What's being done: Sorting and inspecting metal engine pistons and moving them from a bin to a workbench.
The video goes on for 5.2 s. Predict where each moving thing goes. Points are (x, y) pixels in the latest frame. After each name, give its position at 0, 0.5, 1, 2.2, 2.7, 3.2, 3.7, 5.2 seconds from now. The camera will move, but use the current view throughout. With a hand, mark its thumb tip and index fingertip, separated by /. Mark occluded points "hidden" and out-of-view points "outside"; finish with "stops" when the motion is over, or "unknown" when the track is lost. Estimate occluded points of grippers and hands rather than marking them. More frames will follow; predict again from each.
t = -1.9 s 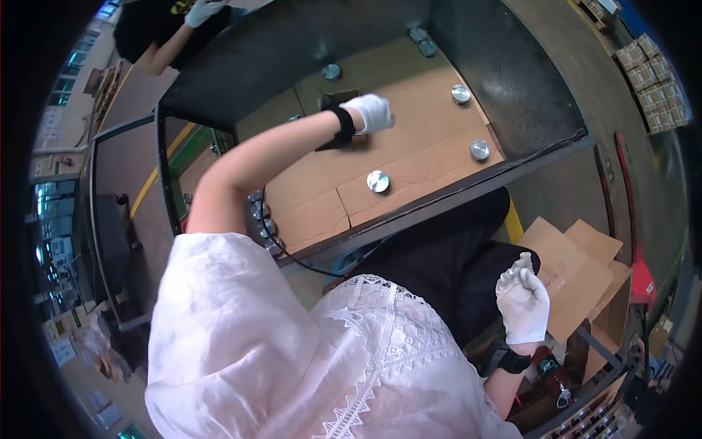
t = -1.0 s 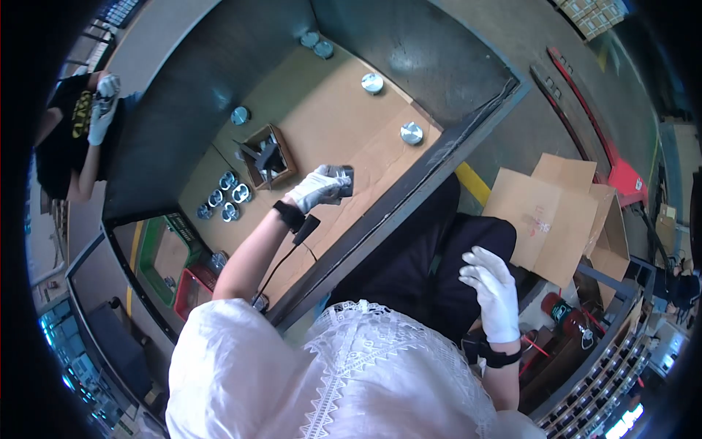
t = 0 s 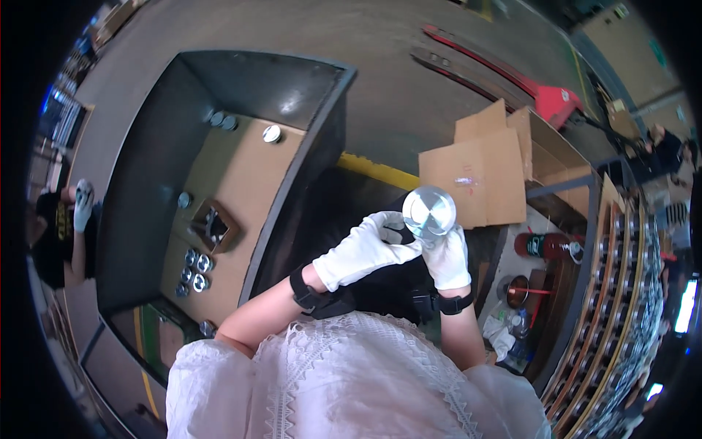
silver engine piston: (429, 213) (417, 213) (418, 212) (399, 210) (399, 212) (403, 210) (409, 258) (238, 193)
left hand: (415, 252)/(402, 224) (365, 169)/(382, 178) (404, 230)/(395, 215) (407, 221)/(395, 201) (404, 227)/(390, 203) (383, 225)/(380, 200) (406, 262)/(393, 228) (245, 197)/(235, 201)
right hand: (447, 223)/(429, 206) (442, 221)/(429, 206) (438, 219)/(424, 202) (434, 210)/(412, 198) (433, 207)/(398, 199) (385, 227)/(424, 199) (435, 222)/(407, 209) (402, 212)/(391, 214)

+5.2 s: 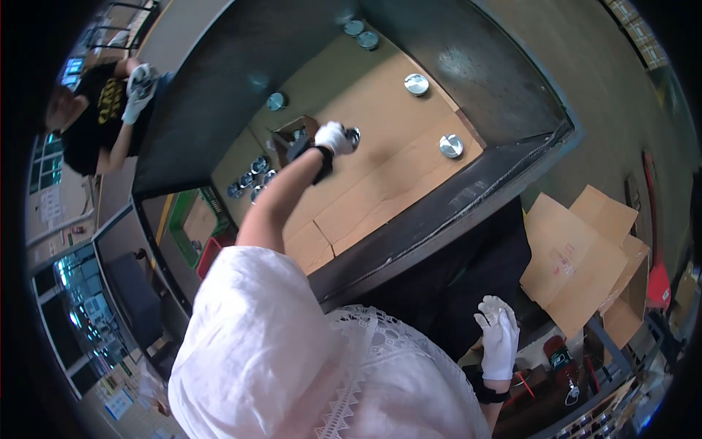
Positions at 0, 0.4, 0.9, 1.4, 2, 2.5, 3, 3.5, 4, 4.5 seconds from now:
silver engine piston: (349, 138) (366, 165) (362, 170) stops
silver engine piston: (451, 146) (451, 146) (445, 144) (530, 305) (529, 348) (522, 337) (522, 323) (531, 323) (527, 307) (517, 332)
left hand: (354, 142)/(340, 137) (375, 163)/(371, 156) (449, 153)/(447, 139) (507, 332)/(530, 245) (507, 355)/(506, 327) (510, 350)/(525, 341) (519, 344)/(532, 336) (513, 338)/(530, 330) (511, 313)/(522, 302) (494, 358)/(520, 360)
right hand: (504, 309)/(494, 299) (499, 299)/(493, 289) (496, 305)/(490, 296) (504, 321)/(518, 301) (534, 359)/(534, 335) (534, 341)/(527, 317) (538, 339)/(544, 307) (534, 356)/(555, 320) (503, 331)/(552, 331) (553, 354)/(550, 315)

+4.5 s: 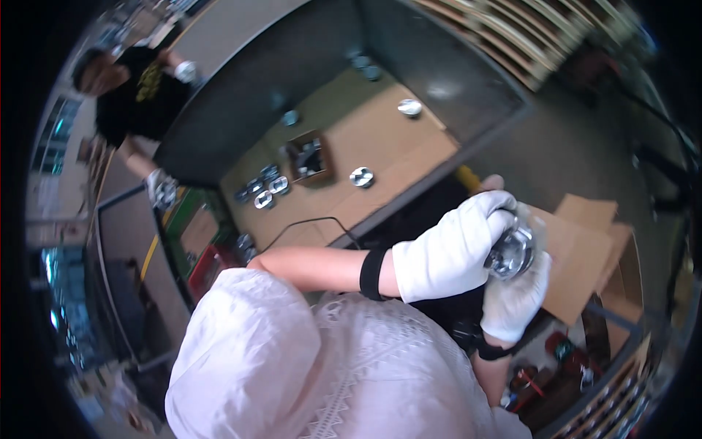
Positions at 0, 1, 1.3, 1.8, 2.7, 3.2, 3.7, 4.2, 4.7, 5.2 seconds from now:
silver engine piston: (510, 249) (345, 162) stops
silver engine piston: (409, 108) (409, 108) (406, 108) (422, 104) (523, 275) (521, 272) (532, 266) (523, 261) (518, 257) (529, 263)
left hand: (493, 250)/(513, 226) (385, 138)/(379, 119) (408, 121)/(406, 104) (406, 100)/(421, 114) (504, 282)/(497, 266) (503, 222)/(504, 246) (514, 279)/(515, 249) (510, 268)/(518, 244) (513, 268)/(516, 238) (500, 256)/(513, 237)
right hand: (550, 255)/(532, 219) (497, 252)/(490, 247) (494, 262)/(487, 257) (488, 241)/(493, 219) (535, 277)/(522, 262) (542, 281)/(530, 262) (536, 274)/(525, 250) (549, 273)/(532, 245) (538, 266)/(509, 238) (495, 262)/(545, 261)

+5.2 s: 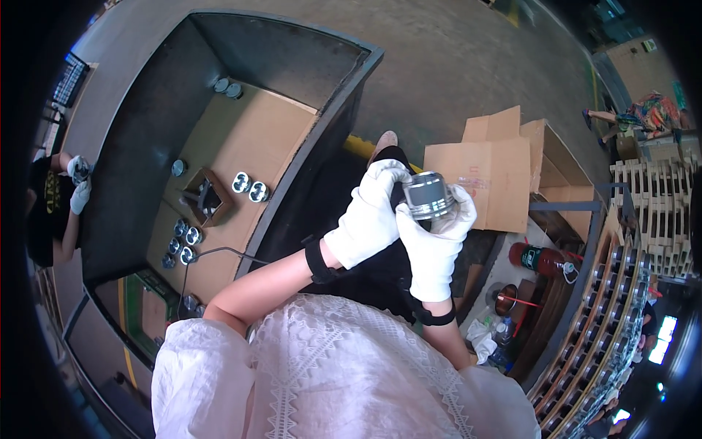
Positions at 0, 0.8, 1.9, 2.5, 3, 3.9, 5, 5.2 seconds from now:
silver engine piston: (428, 196) (438, 218) (224, 167) hidden hidden hidden hidden (224, 174)
silver engine piston: (234, 90) (234, 90) (234, 90) (234, 90) (234, 90) (237, 85) (257, 101) (253, 97)
left hand: (403, 203)/(405, 179) (443, 233)/(430, 193) (229, 176)/(221, 175) (240, 107)/(237, 96) (237, 110)/(231, 106) (243, 96)/(243, 96) (245, 108)/(246, 108) (249, 112)/(251, 112)
right hand: (398, 211)/(452, 187) (452, 206)/(429, 193) (436, 203)/(423, 196) (425, 201)/(423, 207) (420, 226)/(423, 216) (429, 234)/(429, 230) (419, 201)/(413, 201) (411, 192)/(405, 189)

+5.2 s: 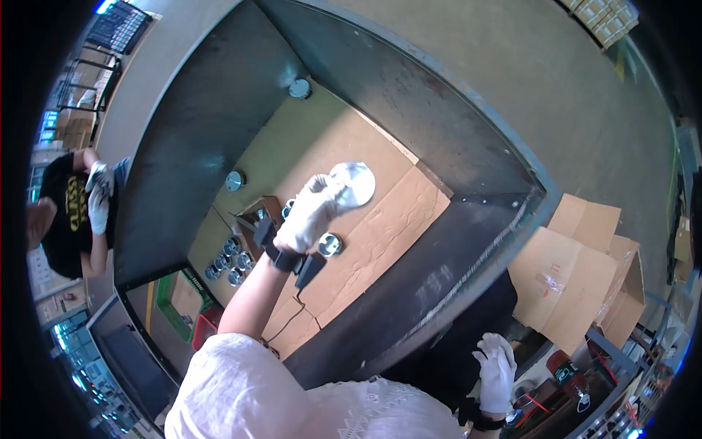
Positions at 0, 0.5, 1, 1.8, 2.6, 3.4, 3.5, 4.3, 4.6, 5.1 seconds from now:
silver engine piston: (352, 184) outside outside outside (392, 415) (413, 416) (414, 417) (434, 416) (432, 419) (438, 420)
silver engine piston: hidden hidden (192, 431) (192, 431) (215, 351) (246, 400) (249, 403) (296, 411) (300, 408) (313, 432)
left hand: (341, 182)/(342, 176) (425, 426)/(418, 405) outside/(479, 423) (426, 438)/(430, 402) (264, 329)/(250, 319) (275, 355)/(271, 352) (277, 357)/(274, 354) (307, 340)/(312, 345) (312, 341)/(316, 342) (331, 351)/(327, 355)
right hand: (501, 352)/(496, 336) (468, 430)/(483, 384) (484, 435)/(510, 414) (454, 415)/(467, 386) (415, 401)/(427, 377) (435, 402)/(451, 371) (435, 402)/(451, 372) (454, 401)/(468, 375) stops

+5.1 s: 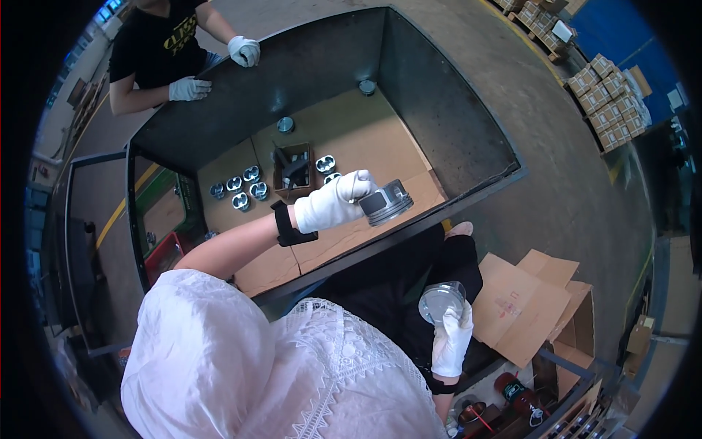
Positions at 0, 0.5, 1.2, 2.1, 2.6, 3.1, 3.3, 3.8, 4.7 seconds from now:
silver engine piston: (442, 303) (442, 304) (441, 303) (451, 311) (440, 333) (452, 322) (452, 322) (453, 330) (459, 323)
silver engine piston: (385, 203) (380, 194) (377, 194) (396, 214) (469, 272) (498, 285) (499, 287) (513, 288) (497, 287)
left hand: (369, 213)/(374, 204) (370, 205)/(377, 196) (365, 209)/(375, 198) (383, 221)/(389, 219) (424, 267)/(431, 256) (483, 268)/(473, 271) (481, 276)/(477, 269) (482, 295)/(506, 258) (472, 287)/(487, 263)
right hand: (446, 313)/(457, 294) (447, 312)/(457, 294) (447, 312)/(455, 294) (485, 309)/(470, 290) (467, 295)/(446, 282) (484, 294)/(473, 284) (487, 294)/(477, 282) (493, 297)/(466, 301) (499, 295)/(467, 283)

